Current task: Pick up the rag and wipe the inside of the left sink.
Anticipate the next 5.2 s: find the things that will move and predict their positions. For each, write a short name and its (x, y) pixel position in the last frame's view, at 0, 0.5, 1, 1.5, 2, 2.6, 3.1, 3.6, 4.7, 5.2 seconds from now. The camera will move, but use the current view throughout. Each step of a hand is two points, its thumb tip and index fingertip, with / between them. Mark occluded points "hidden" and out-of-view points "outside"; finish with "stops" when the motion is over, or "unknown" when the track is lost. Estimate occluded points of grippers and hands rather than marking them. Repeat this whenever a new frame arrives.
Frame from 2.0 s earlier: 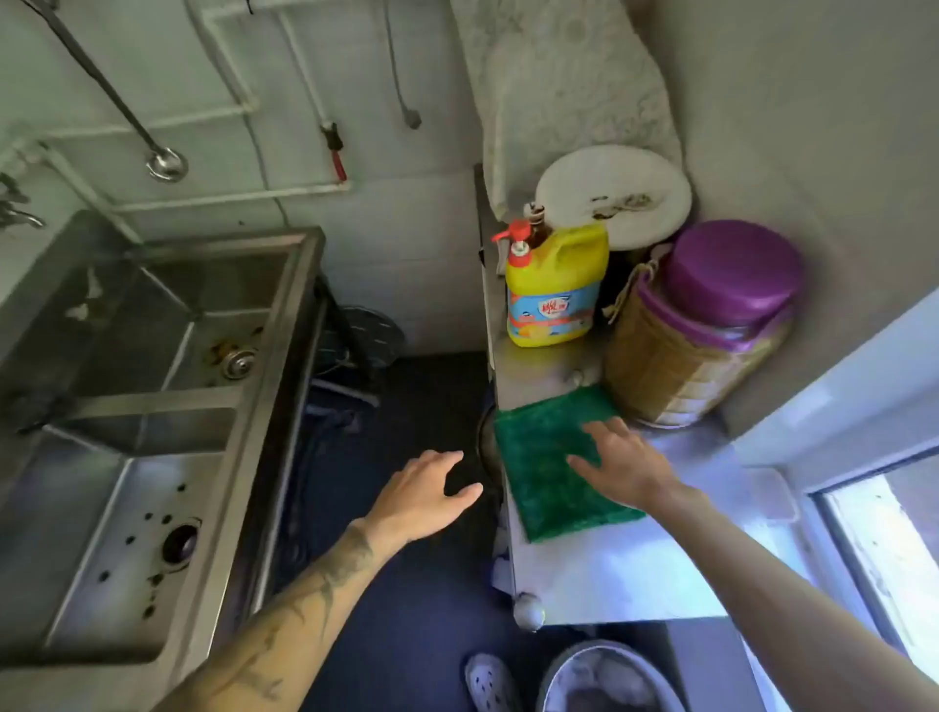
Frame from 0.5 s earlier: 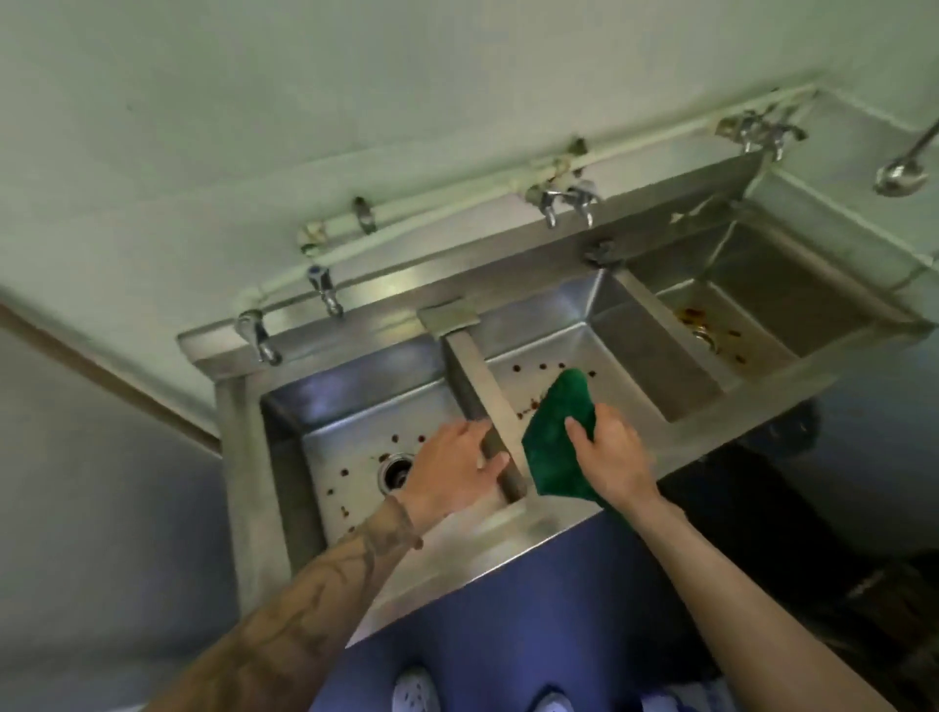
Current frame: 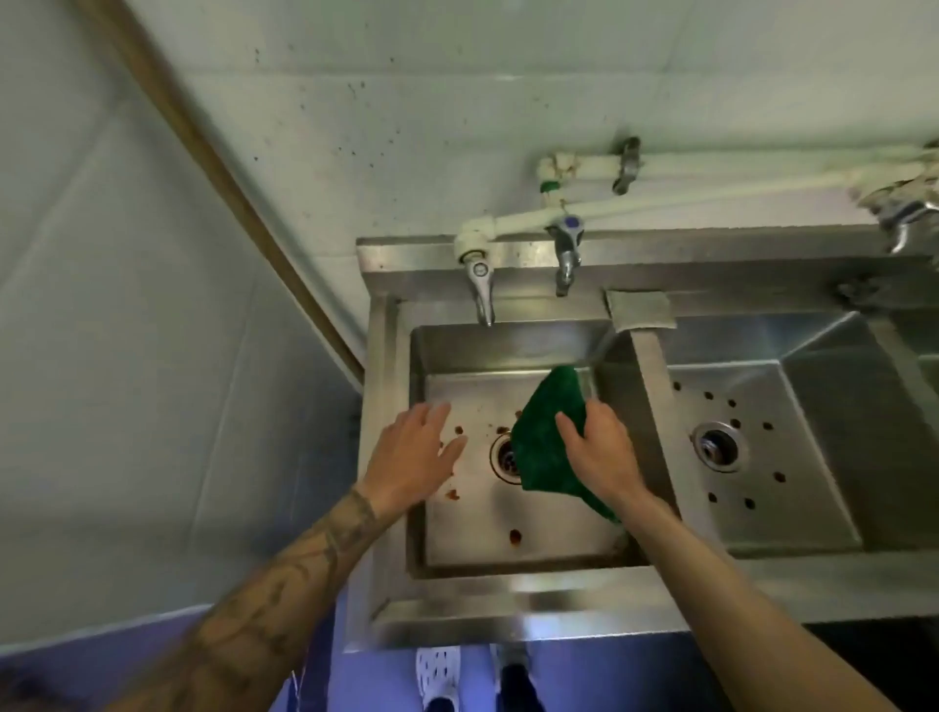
green rag: (549, 435) (459, 406) (453, 396) (469, 393) (463, 391) (466, 404) (474, 394) (465, 393) (464, 411) (464, 403)
left hand: (463, 435)/(447, 401) (427, 405)/(406, 374) stops
right hand: (562, 412)/(566, 416) (464, 382)/(469, 384) (455, 393)/(469, 369) (463, 399)/(474, 387) (447, 399)/(459, 397) (462, 416)/(469, 404) (467, 400)/(477, 392) (457, 398)/(467, 388) (461, 423)/(467, 410) (454, 414)/(464, 405)

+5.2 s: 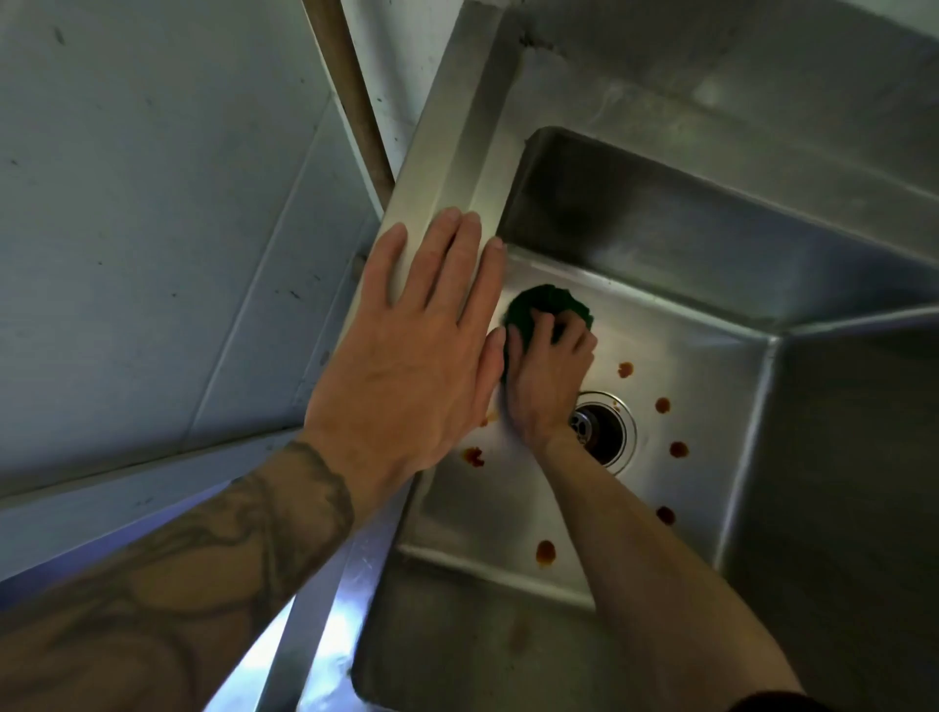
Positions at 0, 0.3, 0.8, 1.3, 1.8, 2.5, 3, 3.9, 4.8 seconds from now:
green rag: (540, 317) (512, 353) (528, 337) (523, 349) (477, 427) (508, 360) (475, 393) (484, 429) (467, 478)
left hand: (506, 319)/(484, 225) (501, 315)/(482, 223) (502, 320)/(482, 227) (501, 317)/(485, 225) (502, 320)/(481, 227) (482, 336)/(457, 253) (414, 527)/(394, 439) (417, 521)/(393, 433) (419, 523)/(389, 432)
right hand: (518, 330)/(538, 321) (488, 379)/(503, 355) (513, 354)/(533, 341) (488, 374)/(508, 362) (469, 441)/(482, 416) (499, 380)/(516, 363) (466, 419)/(482, 397) (482, 452)/(490, 423) (479, 501)/(477, 471)

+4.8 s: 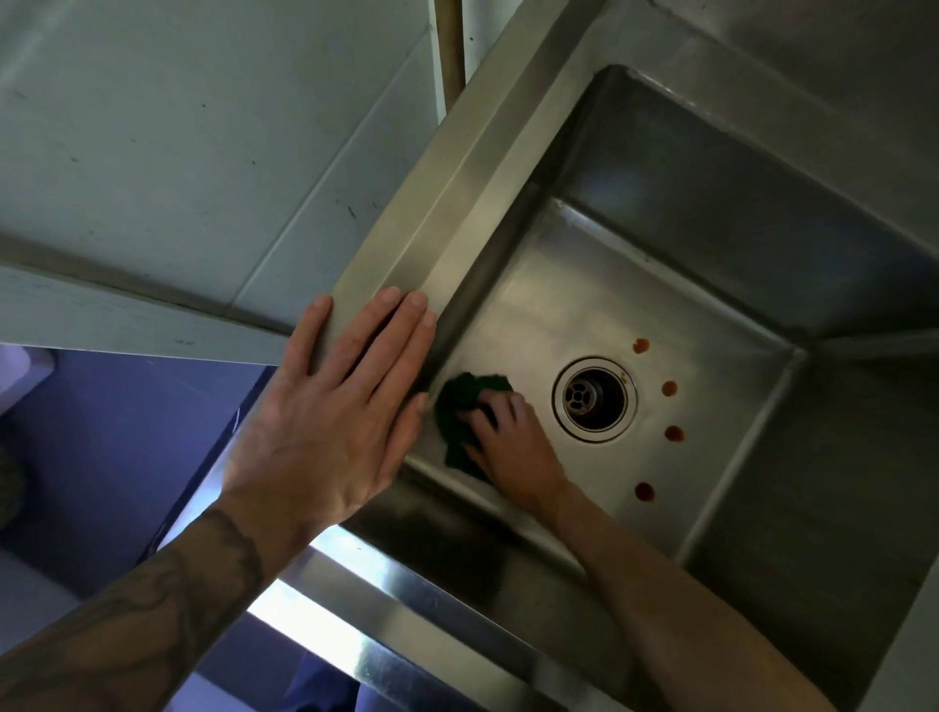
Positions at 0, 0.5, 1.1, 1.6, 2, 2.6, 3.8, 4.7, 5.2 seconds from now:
green rag: (467, 411) (473, 410) (501, 452) (506, 458) (514, 445) (524, 412) (586, 455) (611, 467) (599, 491)
right hand: (472, 435)/(477, 406) (476, 441)/(482, 411) (502, 491)/(505, 459) (511, 494)/(510, 461) (510, 475)/(519, 442) (508, 432)/(532, 411) (573, 476)/(600, 458) (600, 491)/(627, 473) (595, 518)/(616, 488)

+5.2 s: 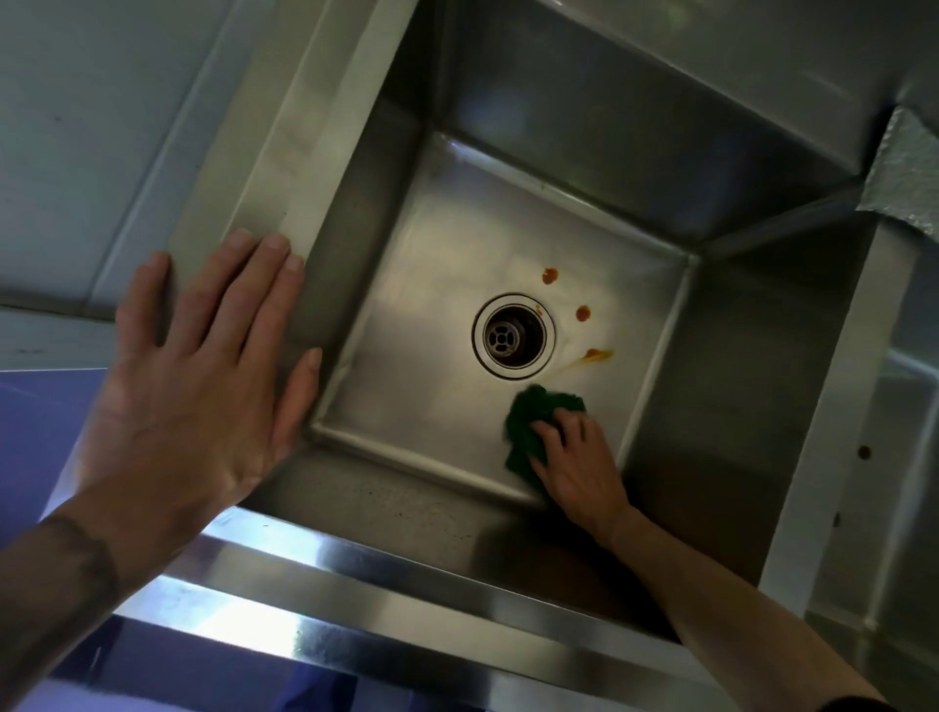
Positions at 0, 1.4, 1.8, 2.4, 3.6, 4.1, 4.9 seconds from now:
green rag: (534, 426) (595, 367) (597, 373) (576, 362) (585, 313) (606, 296) (566, 267)
left hand: (296, 349)/(266, 255) (274, 363)/(249, 275) (290, 360)/(268, 262) (300, 349)/(280, 250) (285, 359)/(265, 269) (297, 353)/(280, 246) (281, 370)/(258, 279)
right hand: (535, 452)/(549, 419) (597, 357)/(626, 352) (598, 365)/(626, 361) (570, 355)/(600, 341) (576, 311)/(602, 295) (599, 301)/(623, 282) (563, 270)/(583, 247)

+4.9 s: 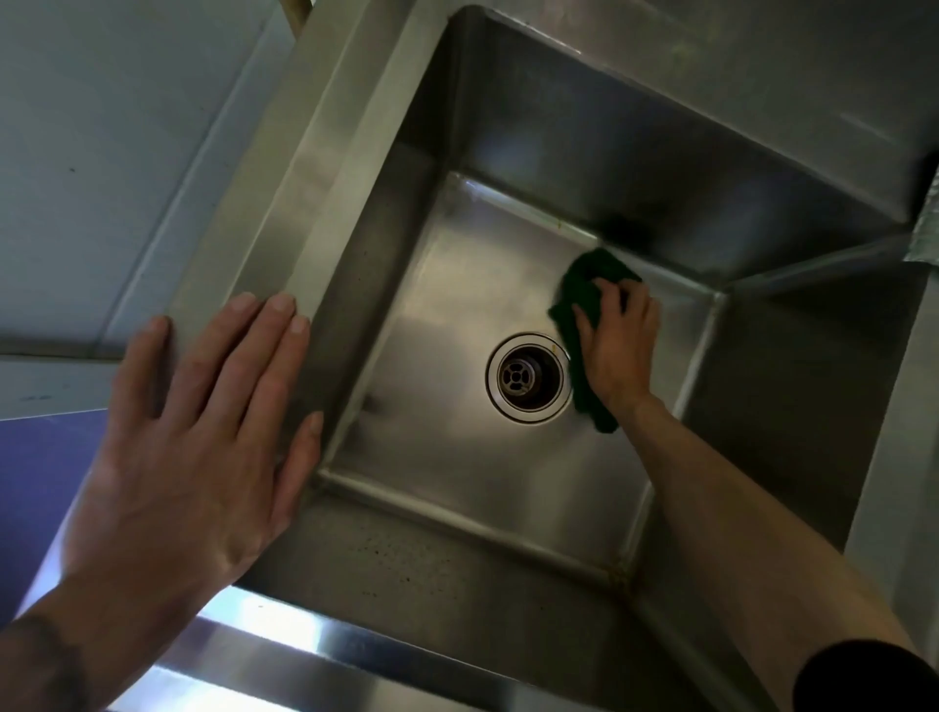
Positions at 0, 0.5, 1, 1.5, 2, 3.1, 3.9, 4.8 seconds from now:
green rag: (584, 305) (599, 341) (585, 351) (574, 330) (582, 378) (562, 263) (572, 252) (458, 227)
left hand: (288, 421)/(267, 329) (296, 415)/(271, 325) (299, 414)/(271, 322) (303, 415)/(276, 322) (302, 416)/(273, 326) (303, 412)/(281, 316) (311, 342)/(299, 257) (310, 340)/(298, 259)
right hand: (581, 309)/(602, 284) (596, 341)/(620, 322) (573, 352)/(600, 329) (565, 337)/(586, 312) (576, 382)/(599, 363) (559, 254)/(590, 241) (577, 254)/(607, 248) (457, 228)/(469, 196)

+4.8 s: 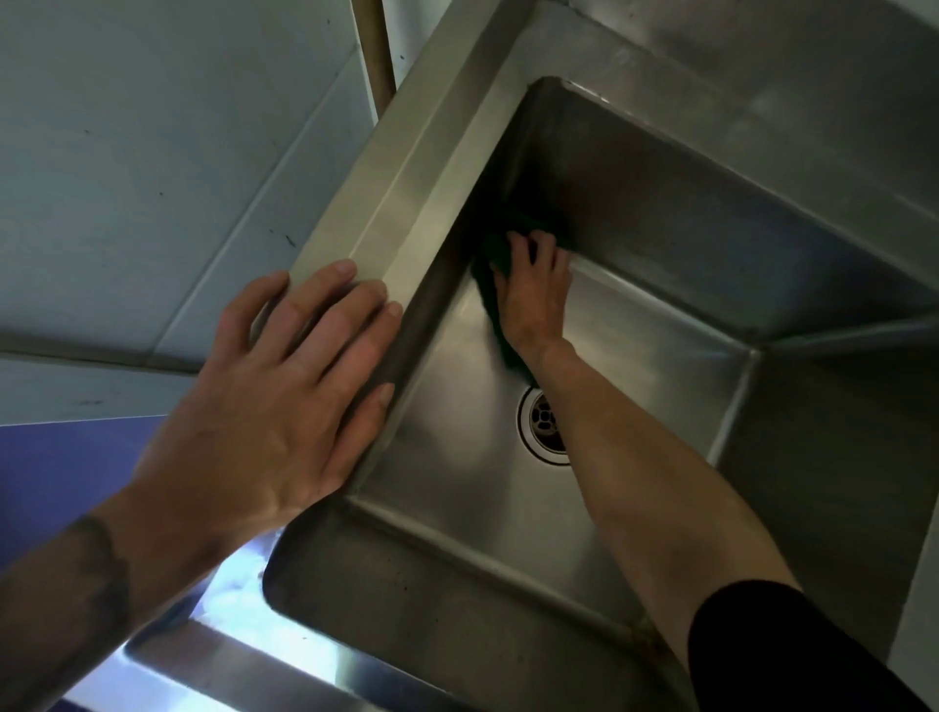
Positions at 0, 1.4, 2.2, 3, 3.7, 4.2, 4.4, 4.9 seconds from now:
green rag: (502, 267) (558, 467) (452, 350) (510, 198) (473, 249) (497, 203) (493, 205) (484, 222)
left hand: (375, 372)/(370, 294) (383, 377)/(375, 298) (381, 295)/(380, 246) (384, 295)/(381, 242) (374, 304)/(381, 245) (381, 295)/(383, 245) (380, 305)/(380, 245) (373, 304)/(385, 245)
right hand: (501, 268)/(515, 239) (555, 500)/(568, 460) (477, 314)/(509, 310) (515, 162)/(518, 170) (509, 194)/(510, 205) (520, 164)/(532, 160) (514, 189)/(532, 177) (507, 197)/(519, 194)

